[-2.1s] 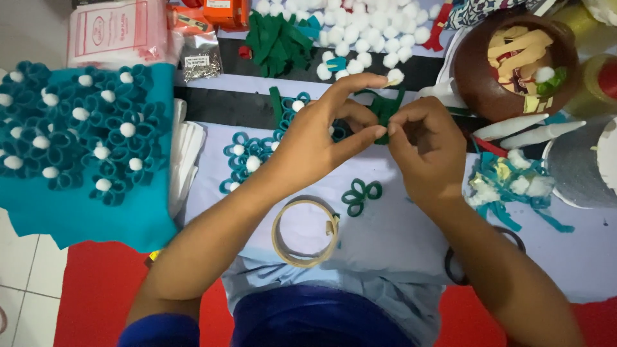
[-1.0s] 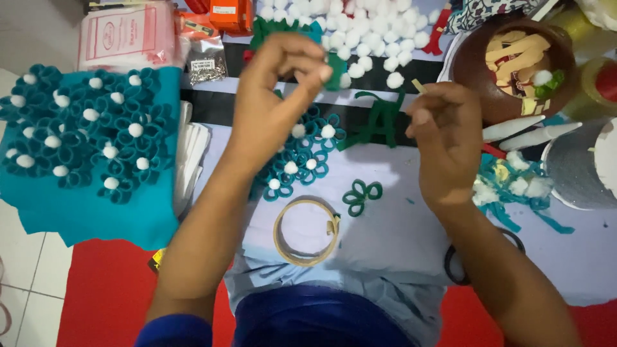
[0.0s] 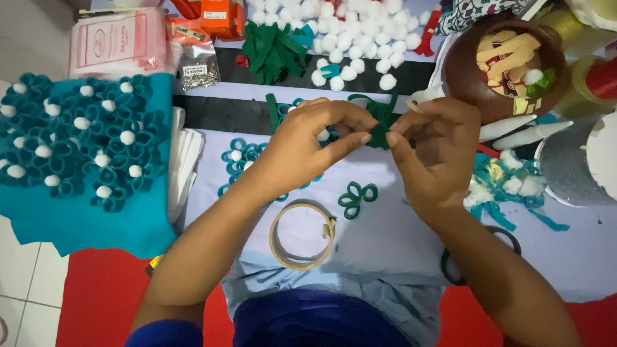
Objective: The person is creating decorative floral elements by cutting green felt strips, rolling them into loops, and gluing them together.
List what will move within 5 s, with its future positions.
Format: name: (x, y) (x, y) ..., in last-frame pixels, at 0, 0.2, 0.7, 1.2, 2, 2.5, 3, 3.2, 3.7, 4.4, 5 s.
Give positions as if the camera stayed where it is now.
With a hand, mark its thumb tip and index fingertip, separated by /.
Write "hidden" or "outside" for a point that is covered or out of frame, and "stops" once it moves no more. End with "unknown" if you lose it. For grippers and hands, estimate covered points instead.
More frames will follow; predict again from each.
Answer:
green felt loop: (379, 134) (378, 136) (382, 136) (378, 134) (372, 127) (372, 128) (374, 127) (376, 126) (375, 126) (372, 127) (401, 110)
small piece of beige tape: (413, 105) (408, 107) (411, 104) (401, 109) (381, 131) (381, 130) (382, 127) (383, 126) hidden hidden hidden
left hand: (365, 143)/(367, 130) (367, 145)/(369, 133) (374, 145)/(375, 133) (372, 139)/(375, 130) (368, 134)/(369, 123) (372, 137)/(372, 128) (371, 134)/(370, 125) (372, 133)/(370, 124) (371, 132)/(370, 125) (369, 129)/(365, 123) (370, 136)/(377, 96)
right hand: (388, 138)/(427, 106) (384, 139)/(422, 108) (389, 136)/(423, 105) (382, 140)/(410, 105) (386, 128)/(392, 132) (381, 129)/(391, 133) (378, 123)/(389, 124) (382, 125)/(399, 125) (380, 124)/(382, 124) (380, 126)/(378, 122) (422, 115)/(412, 117)

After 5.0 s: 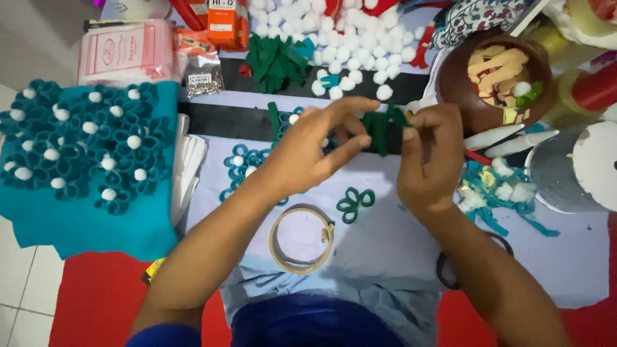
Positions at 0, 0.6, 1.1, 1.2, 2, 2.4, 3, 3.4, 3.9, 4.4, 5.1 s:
white glue bottle: (422, 104) (422, 104) (422, 104) (422, 104) (422, 104) (422, 104) (422, 104) (422, 104) (399, 105) (415, 191) (380, 200)
green felt loop: (398, 119) (383, 131) (369, 141) (368, 142) (385, 156) (395, 210) (384, 209) stops
green felt loop: (344, 205) (344, 205) (344, 205) (344, 205) (344, 205) (344, 205) (344, 205) (344, 205) (335, 207) (342, 225) (344, 225)
left hand: (369, 143)/(375, 106) (359, 128)/(373, 103) (356, 131)/(368, 141) (356, 131)/(370, 142) (324, 107)/(338, 108) (355, 134)/(359, 130) (334, 237)/(339, 220) (336, 234)/(337, 216) (336, 227)/(336, 211) (339, 243)/(338, 235) (347, 249)/(336, 239)
right hand: (417, 124)/(408, 126) (403, 127)/(399, 123) (377, 143)/(379, 140) (373, 142)/(380, 141) (393, 156)/(393, 147) (405, 222)/(409, 218) (513, 173)/(522, 158) (410, 143)/(435, 119) (408, 123)/(418, 128) (454, 228)/(451, 211) (419, 229)/(403, 211)

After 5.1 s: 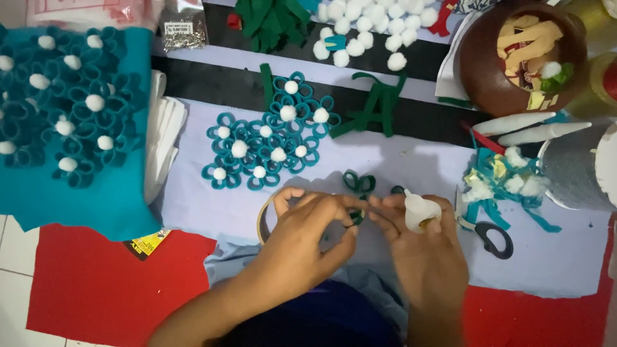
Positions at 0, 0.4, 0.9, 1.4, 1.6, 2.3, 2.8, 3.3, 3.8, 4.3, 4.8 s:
white glue bottle: (421, 212) (456, 236) (462, 257) (455, 254) (458, 254) (458, 258) (458, 264) (459, 263) (457, 265) (479, 246) (396, 273)
green felt loop: (355, 216) (365, 227) (373, 235) (371, 233) (371, 233) (372, 234) (372, 233) (373, 233) (373, 233) (369, 233) (319, 218)
left hand: (354, 239)/(343, 231) (354, 248)/(356, 232) (363, 257)/(361, 242) (365, 255)/(364, 242) (364, 257)/(362, 239) (365, 256)/(365, 242) (363, 257)/(363, 239) (365, 256)/(364, 239) (366, 257)/(364, 241) (358, 258)/(359, 242) (317, 241)/(315, 226)
right hand: (435, 220)/(418, 196) (424, 242)/(451, 223) (495, 266)/(481, 259) (483, 264)/(473, 256) (484, 267)/(477, 256) (481, 272)/(474, 258) (478, 279)/(470, 261) (479, 276)/(473, 263) (482, 275)/(471, 260) (510, 269)/(489, 243) (411, 269)/(393, 271)

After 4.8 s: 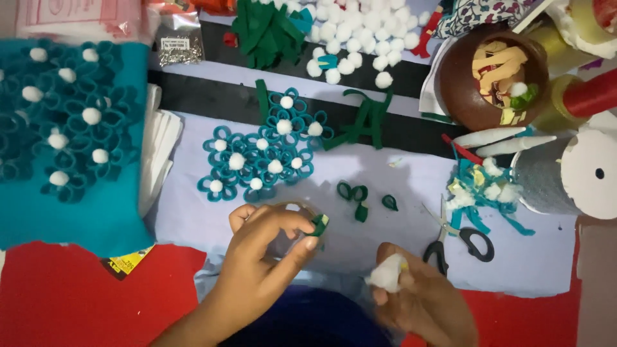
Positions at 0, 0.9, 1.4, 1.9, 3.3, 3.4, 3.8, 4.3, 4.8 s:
white glue bottle: (389, 274) (442, 177) (416, 170) (404, 177) stops
green felt loop: (318, 226) (310, 238) (311, 235) (323, 244) (343, 240) (343, 240) (345, 242) (352, 244) (354, 245)
green felt loop: (362, 213) (362, 213) (362, 213) (362, 213) (367, 230) (368, 231) (369, 234) (368, 243) (365, 244)
left hand: (316, 247)/(313, 233) (307, 258)/(302, 251) (307, 254)/(305, 243) (319, 262)/(316, 248) (341, 256)/(339, 246) (341, 256)/(339, 246) (342, 258)/(342, 246) (348, 261)/(351, 250) (348, 260)/(351, 248)
right hand: (401, 269)/(385, 272) (420, 190)/(428, 170) (405, 185)/(414, 167) (360, 238)/(362, 215) (369, 251)/(372, 236) (367, 250)/(374, 237) (367, 251)/(373, 240) (367, 265)/(376, 255) (361, 267)/(370, 254)

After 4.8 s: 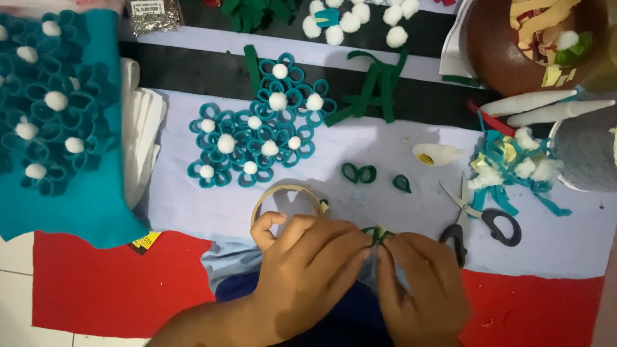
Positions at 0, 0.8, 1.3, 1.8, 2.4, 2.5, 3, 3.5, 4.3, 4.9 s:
green felt loop: (370, 236) (372, 237) (373, 239) (375, 240) (376, 241) (374, 241) (371, 241) (374, 245) (384, 263) (388, 246)
green felt loop: (384, 236) (384, 240) (383, 240) (384, 240) (385, 240) (384, 240) (381, 240) (385, 249) (388, 272) (390, 262)
left hand: (363, 253)/(366, 241) (363, 256)/(369, 242) (364, 257)/(372, 244) (362, 255)/(372, 243) (359, 254)/(372, 245) (366, 259)/(369, 241) (370, 257)/(367, 240) (367, 263)/(370, 245) (371, 284)/(378, 266) (368, 276)/(364, 235)
right hand: (380, 255)/(390, 242) (383, 266)/(389, 247) (378, 260)/(389, 246) (380, 261)/(391, 246) (379, 261)/(387, 244) (383, 263)/(385, 245) (376, 276)/(379, 246) (407, 278)/(411, 261) (399, 278)/(395, 267) (394, 263)/(398, 256)

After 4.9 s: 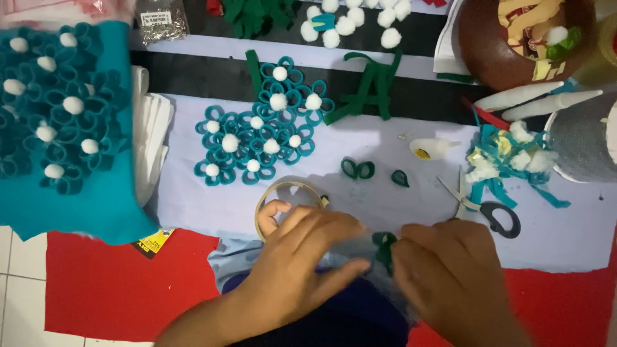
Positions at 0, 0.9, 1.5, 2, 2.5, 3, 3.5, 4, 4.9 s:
green felt loop: (383, 239) (373, 216) (372, 221) (370, 226) (365, 214) (363, 210) (363, 210) (365, 208) (370, 207)
green felt loop: (385, 254) (377, 228) (378, 222) (379, 223) (376, 215) (376, 213) (376, 213) (376, 210) (380, 204)
left hand: (364, 268)/(359, 228) (365, 245)/(375, 224) (362, 236)/(370, 223) (366, 242)/(362, 217) (352, 222)/(353, 199) (355, 220)/(352, 196) (362, 229)/(356, 194) (357, 223)/(360, 206) (363, 229)/(361, 218)
right hand: (392, 259)/(395, 250) (386, 252)/(384, 229) (405, 250)/(406, 226) (398, 242)/(400, 209) (398, 243)/(399, 208) (391, 241)/(404, 205) (403, 232)/(417, 203) (422, 168)/(457, 137) (478, 168)/(482, 157)

